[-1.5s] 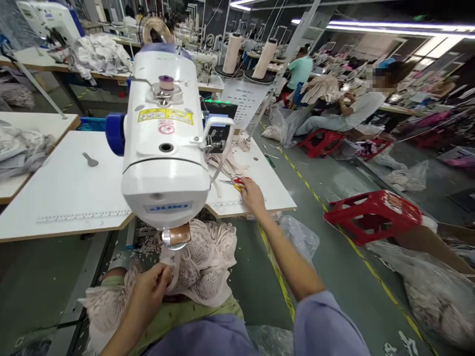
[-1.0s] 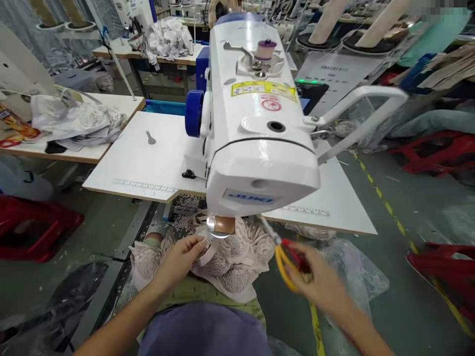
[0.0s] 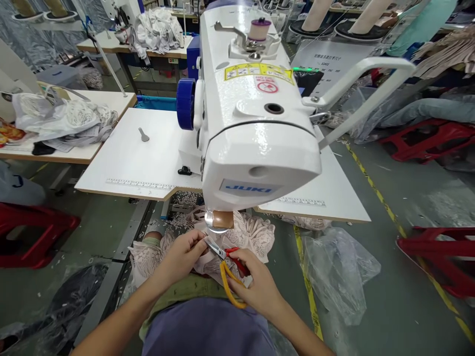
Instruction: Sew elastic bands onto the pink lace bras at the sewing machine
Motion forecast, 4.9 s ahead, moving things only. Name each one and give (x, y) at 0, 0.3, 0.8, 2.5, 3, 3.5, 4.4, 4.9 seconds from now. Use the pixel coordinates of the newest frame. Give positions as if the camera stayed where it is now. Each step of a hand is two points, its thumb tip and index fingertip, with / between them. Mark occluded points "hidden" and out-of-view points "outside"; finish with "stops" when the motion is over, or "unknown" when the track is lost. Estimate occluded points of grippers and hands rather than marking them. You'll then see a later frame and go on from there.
red and yellow handled scissors: (230, 269) (235, 267) (289, 199) (298, 192) stops
pink lace bra: (211, 259) (212, 259) (228, 258) (242, 241) (236, 242) (231, 247) (227, 250) (225, 268)
left hand: (209, 238)/(208, 250) (206, 236)/(203, 247) (199, 233)/(205, 235) (218, 225)/(219, 218) (212, 224)/(212, 224) (208, 223)/(216, 220) (208, 225)/(214, 222) (218, 259)/(215, 267)
right hand: (231, 278)/(228, 259) (236, 274)/(231, 259) (288, 203)/(289, 195) unknown

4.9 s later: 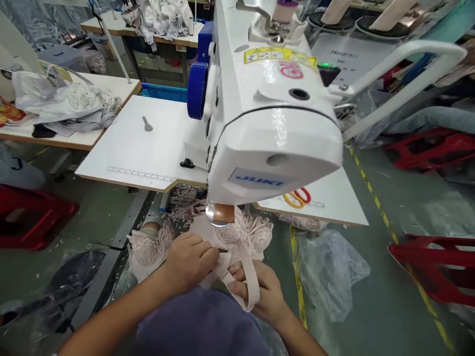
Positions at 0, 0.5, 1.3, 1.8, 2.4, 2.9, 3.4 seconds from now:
pink lace bra: (223, 259) (224, 265) (221, 263) (221, 273) (241, 278) (231, 273) (209, 294)
pink elastic strap: hidden hidden hidden hidden hidden (263, 164) (249, 242)
left hand: (216, 251)/(213, 258) (213, 252)/(212, 256) (212, 250)/(210, 256) (209, 313)/(199, 315) (205, 246)/(200, 222) (227, 253)/(221, 261) (229, 258)/(216, 268)
right hand: (230, 285)/(229, 283) (227, 290)/(223, 288) (229, 290)/(224, 286) (231, 281)/(226, 249) (250, 275)/(248, 278) (262, 165)/(261, 168) (243, 262)/(245, 261)

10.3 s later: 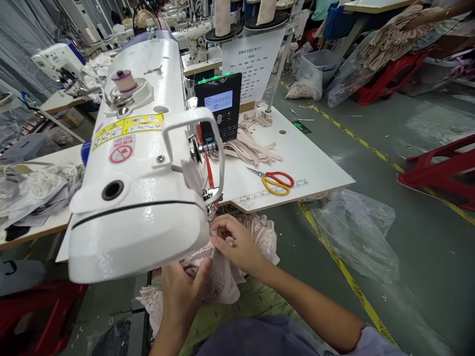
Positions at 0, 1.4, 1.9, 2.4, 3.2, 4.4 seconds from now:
pink lace bra: (215, 274) hidden hidden (197, 293) (191, 292) (187, 295)
pink elastic strap: (202, 251) outside (150, 334) (214, 307) (202, 278) (205, 288)
left hand: (202, 257)/(185, 251) outside unknown

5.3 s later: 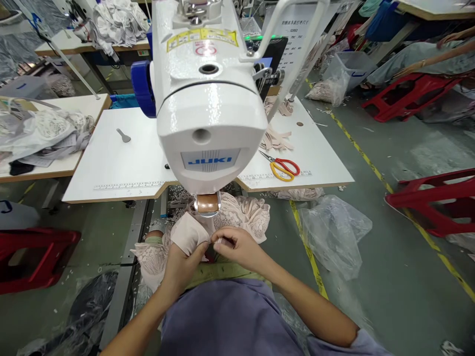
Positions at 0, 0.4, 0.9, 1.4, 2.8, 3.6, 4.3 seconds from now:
pink lace bra: (193, 234) (196, 233) (200, 233) (202, 233) (207, 219) (206, 216) (201, 214)
pink elastic strap: (214, 235) (217, 235) (222, 240) (228, 247) (220, 230) (214, 206) hidden
left hand: (208, 242)/(208, 234) (211, 244)/(213, 240) (215, 243)/(216, 244) (215, 237)/(211, 240) (191, 237)/(192, 209) (200, 227)/(211, 207) (208, 227)/(212, 204)
right hand: (217, 242)/(213, 245) (225, 243)/(227, 242) (221, 243)/(218, 241) (219, 241)/(218, 242) (220, 204)/(220, 206) (215, 202)/(214, 203) (221, 200)/(215, 200)

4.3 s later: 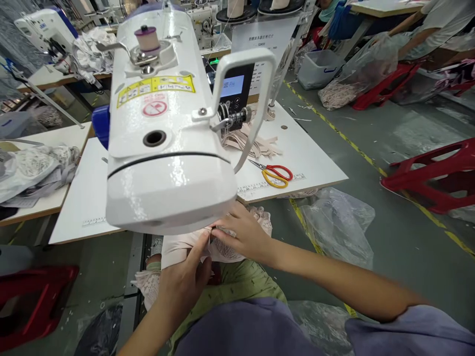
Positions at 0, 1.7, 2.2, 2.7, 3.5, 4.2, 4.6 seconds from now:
pink lace bra: (197, 247) (215, 253) (214, 249) (215, 246) (241, 299) (208, 263) (205, 261)
pink elastic strap: hidden (220, 248) (216, 249) (213, 249) (217, 257) (221, 265) (220, 267)
left hand: (206, 259)/(208, 232) (208, 252)/(199, 231) (205, 251)/(196, 228) (207, 253)/(192, 230) (224, 285)/(227, 268) (211, 268)/(213, 288) (212, 267)/(214, 287)

